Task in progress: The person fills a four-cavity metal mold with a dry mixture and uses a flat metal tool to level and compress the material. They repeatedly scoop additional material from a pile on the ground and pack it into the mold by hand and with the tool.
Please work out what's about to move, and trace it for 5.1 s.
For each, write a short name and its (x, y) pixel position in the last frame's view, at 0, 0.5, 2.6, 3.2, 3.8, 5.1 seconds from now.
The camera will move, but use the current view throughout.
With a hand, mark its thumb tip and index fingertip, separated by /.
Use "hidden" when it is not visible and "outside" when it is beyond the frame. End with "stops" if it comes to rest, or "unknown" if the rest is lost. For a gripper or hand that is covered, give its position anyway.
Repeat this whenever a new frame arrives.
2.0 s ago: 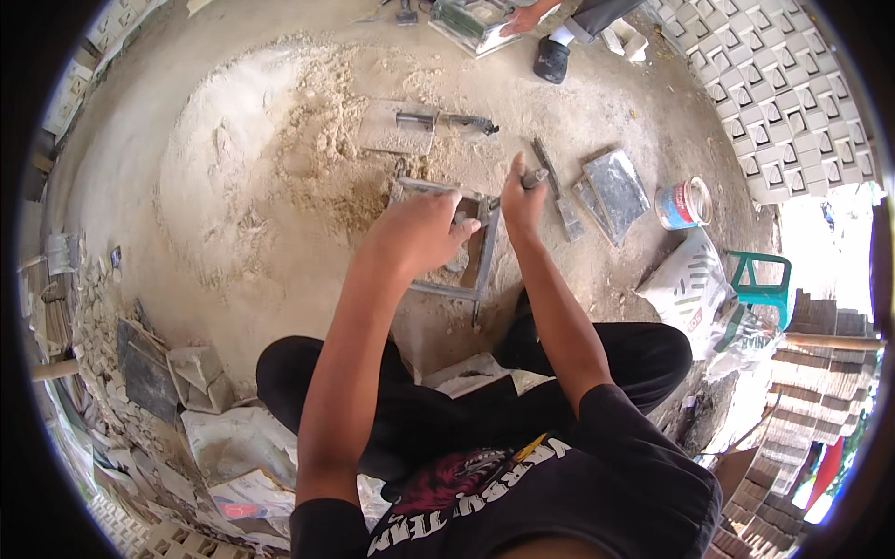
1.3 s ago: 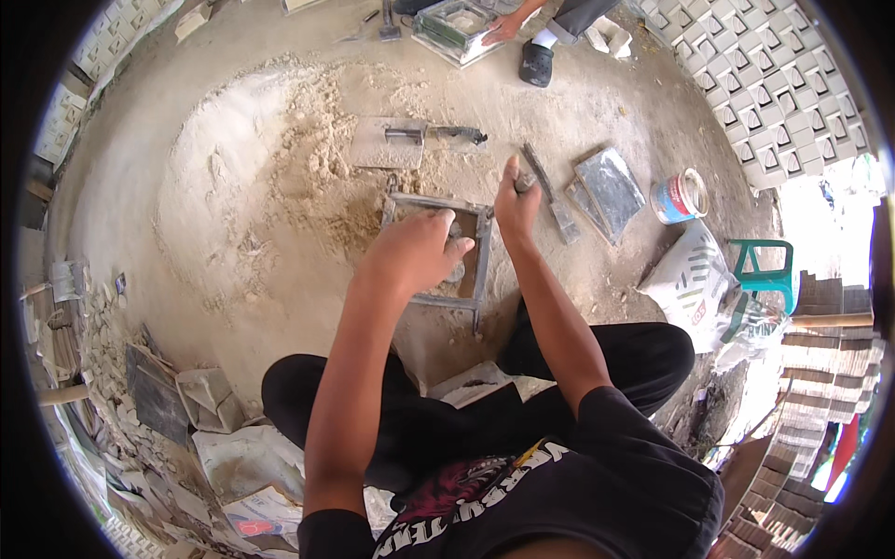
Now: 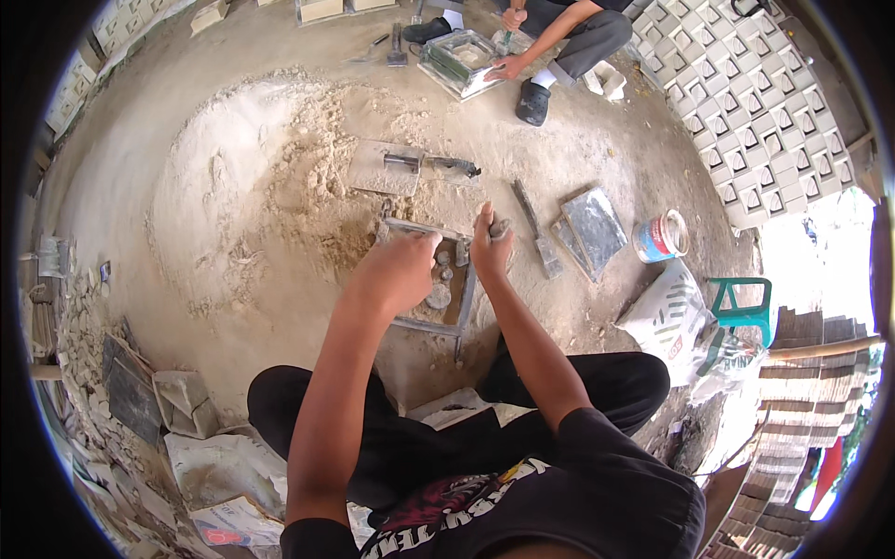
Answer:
metal tamping rod: (485, 239) (489, 233) (499, 247) (494, 237) (495, 252) (490, 294)
left hand: (424, 262)/(428, 241) (445, 265)/(432, 239) (458, 266)/(441, 242) (459, 272)/(437, 246) (462, 276)/(440, 248) (459, 280)/(437, 258)
right hand: (491, 204)/(486, 230) (497, 195)/(486, 225) (500, 202)/(494, 231) (510, 205)/(502, 233) (512, 219)/(505, 247) (510, 258)/(501, 288)

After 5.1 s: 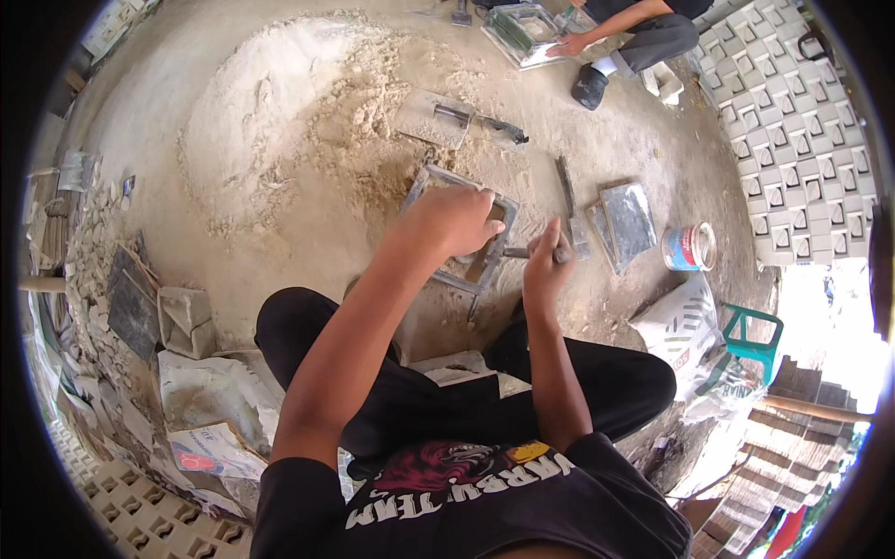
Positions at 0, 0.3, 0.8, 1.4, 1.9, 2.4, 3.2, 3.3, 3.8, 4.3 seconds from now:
metal tamping rod: (523, 253) (513, 268) (508, 276) (514, 273) (513, 261) (521, 248) (523, 231) (532, 235) (528, 222) (521, 221)
right hand: (551, 221)/(535, 249) (548, 241)/(531, 267) (544, 249)/(525, 277) (550, 249)/(529, 270) (552, 226)/(530, 247) (560, 214)/(537, 237) (563, 199)/(541, 221) (570, 193)/(545, 214) (565, 182)/(544, 205) (562, 183)/(541, 211)

